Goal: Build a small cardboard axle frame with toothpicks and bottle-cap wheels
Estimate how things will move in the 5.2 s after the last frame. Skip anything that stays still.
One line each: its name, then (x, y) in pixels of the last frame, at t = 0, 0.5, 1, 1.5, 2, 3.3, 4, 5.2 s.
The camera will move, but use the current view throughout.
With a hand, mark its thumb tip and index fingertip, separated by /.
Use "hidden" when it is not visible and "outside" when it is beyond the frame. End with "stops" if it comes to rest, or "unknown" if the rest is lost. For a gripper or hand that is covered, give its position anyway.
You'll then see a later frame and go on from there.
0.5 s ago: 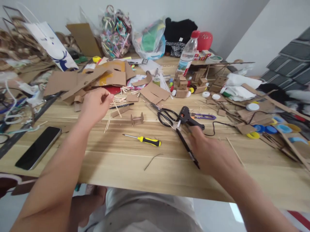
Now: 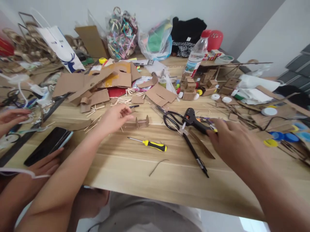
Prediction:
black and yellow utility knife: (213, 128) (228, 144) stops
wooden toothpick: hidden hidden (172, 120) (167, 124) (166, 124) (161, 127) (159, 129) (152, 126)
small cardboard axle frame: (142, 122) (143, 122) (147, 119) (149, 122) (148, 122) (158, 127) (158, 128) (152, 127)
left hand: (131, 118)/(130, 115) (138, 128)/(141, 120) (145, 126)/(147, 114) (146, 128)/(150, 115) (146, 127)/(148, 114) (153, 134)/(152, 122) (151, 134)/(152, 123) (141, 125)/(143, 127)
right hand: (206, 129)/(204, 126) (184, 129)/(180, 132) (189, 122)/(184, 127) (185, 125)/(178, 132) (186, 126)/(178, 132) (172, 128)/(171, 129) (174, 125)/(170, 125) (173, 128)/(168, 129)

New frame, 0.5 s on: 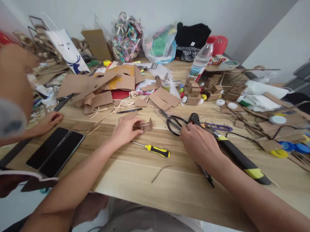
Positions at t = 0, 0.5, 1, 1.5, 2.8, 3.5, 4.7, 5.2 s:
wooden toothpick: hidden (177, 125) (171, 129) (171, 130) (165, 132) (163, 133) (155, 130) (147, 130)
small cardboard axle frame: (146, 126) (150, 123) (152, 126) (152, 126) (161, 132) (162, 133) (155, 131) (150, 131)
left hand: (140, 131)/(143, 123) (148, 130)/(150, 118) (149, 132)/(153, 119) (149, 131)/(152, 118) (156, 139)/(156, 126) (154, 138)/(155, 127) (144, 129)/(145, 131) (144, 130)/(146, 132)
right hand: (188, 134)/(183, 137) (194, 128)/(189, 133) (190, 131)/(183, 138) (192, 132)/(182, 138) (176, 134)/(176, 134) (178, 131)/(174, 131) (177, 133)/(171, 134) (156, 132)/(152, 130)

